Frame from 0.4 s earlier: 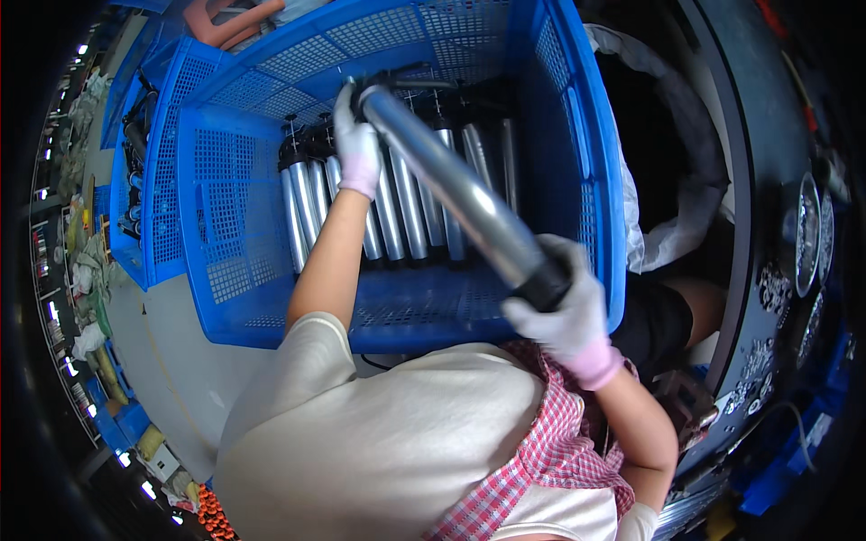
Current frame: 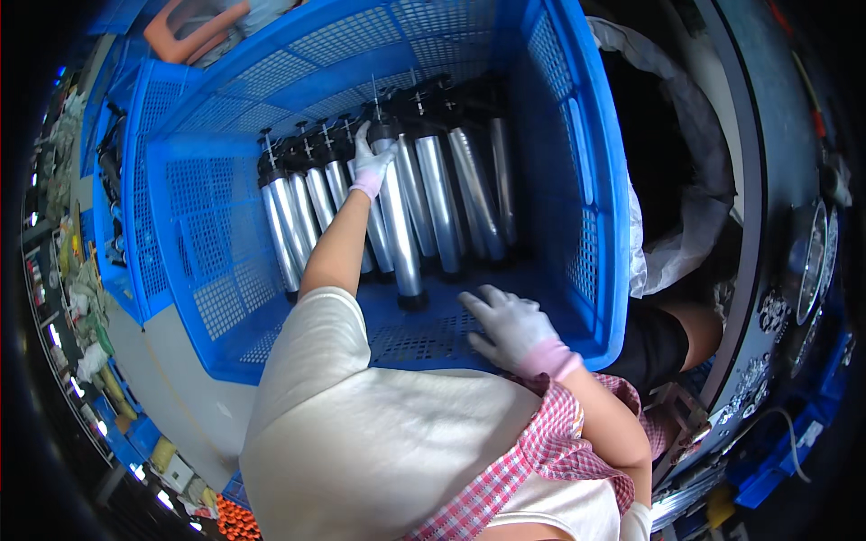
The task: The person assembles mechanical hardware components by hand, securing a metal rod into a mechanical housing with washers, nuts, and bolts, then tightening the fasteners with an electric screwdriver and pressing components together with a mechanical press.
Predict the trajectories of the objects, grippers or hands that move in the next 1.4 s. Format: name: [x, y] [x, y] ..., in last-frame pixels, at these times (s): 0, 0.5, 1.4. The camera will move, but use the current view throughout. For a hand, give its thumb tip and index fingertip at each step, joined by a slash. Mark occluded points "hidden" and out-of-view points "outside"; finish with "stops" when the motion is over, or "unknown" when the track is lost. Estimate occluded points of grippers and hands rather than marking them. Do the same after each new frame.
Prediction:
left hand: [393, 146]/[367, 124] [593, 83]/[590, 68] [759, 322]/[741, 308]
right hand: [478, 336]/[470, 296] [595, 355]/[600, 337] [668, 363]/[696, 324]

